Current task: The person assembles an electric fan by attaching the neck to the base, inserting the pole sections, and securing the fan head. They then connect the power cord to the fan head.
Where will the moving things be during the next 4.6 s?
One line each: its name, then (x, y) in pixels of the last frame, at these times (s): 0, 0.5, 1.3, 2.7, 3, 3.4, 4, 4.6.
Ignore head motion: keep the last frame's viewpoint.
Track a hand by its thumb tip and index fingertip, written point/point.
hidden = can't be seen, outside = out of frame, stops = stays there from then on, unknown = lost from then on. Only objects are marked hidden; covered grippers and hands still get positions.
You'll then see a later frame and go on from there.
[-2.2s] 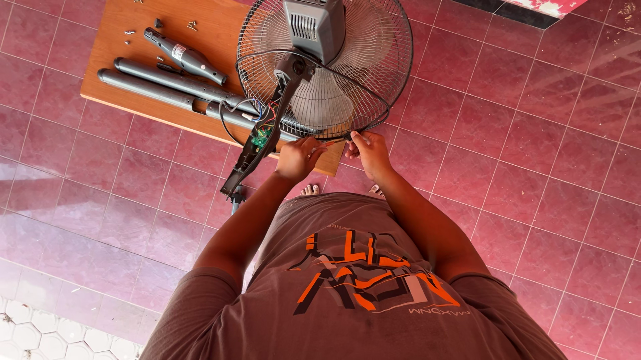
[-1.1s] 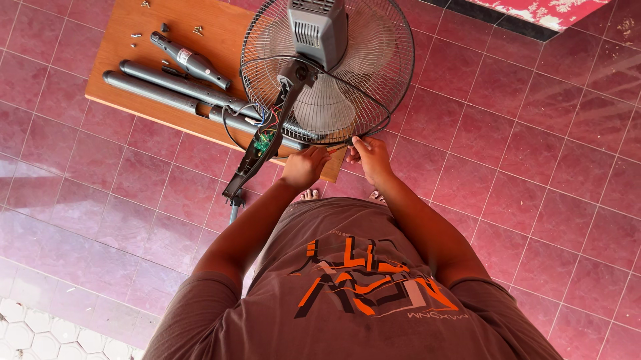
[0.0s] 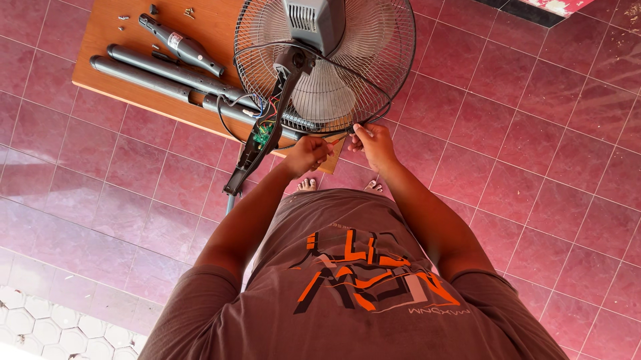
small red-handled screwdriver: (334, 142) (328, 140) (326, 140) stops
left hand: (330, 149)/(328, 155) (329, 146)/(324, 143) (323, 143)/(319, 144) (322, 144)/(318, 150) (319, 143)/(316, 140) (320, 140)/(320, 143) (319, 148)/(316, 145) (311, 141)/(311, 144)

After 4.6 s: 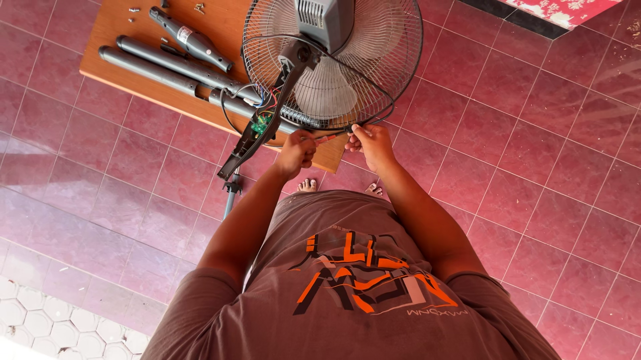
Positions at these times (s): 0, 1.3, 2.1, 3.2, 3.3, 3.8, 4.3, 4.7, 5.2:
left hand: (315, 139)/(315, 142) (315, 133)/(314, 142) (314, 135)/(311, 137) (311, 137)/(309, 133) (311, 138)/(309, 133) (307, 135)/(307, 134) (310, 134)/(304, 131) (312, 135)/(308, 134) (315, 140)/(311, 144)

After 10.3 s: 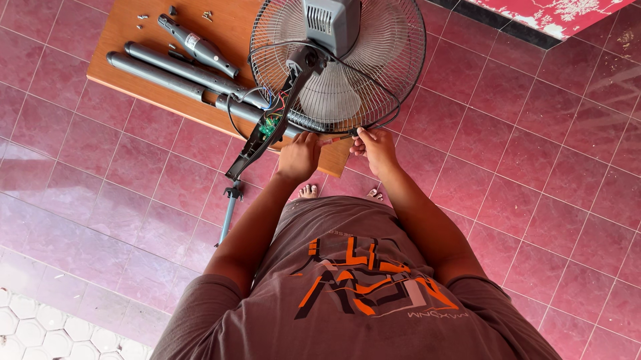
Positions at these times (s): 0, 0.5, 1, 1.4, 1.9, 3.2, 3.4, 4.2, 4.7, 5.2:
left hand: (321, 144)/(315, 142) (321, 157)/(317, 154) (349, 141)/(344, 141) (346, 135)/(347, 141) (317, 155)/(314, 154) (316, 146)/(314, 141) (317, 143)/(314, 139) (322, 145)/(317, 143) (327, 149)/(319, 141) (328, 147)/(321, 143)
right hand: (360, 129)/(356, 138) (358, 130)/(354, 139) (365, 131)/(361, 137) (357, 131)/(357, 138) (349, 133)/(346, 141) stops

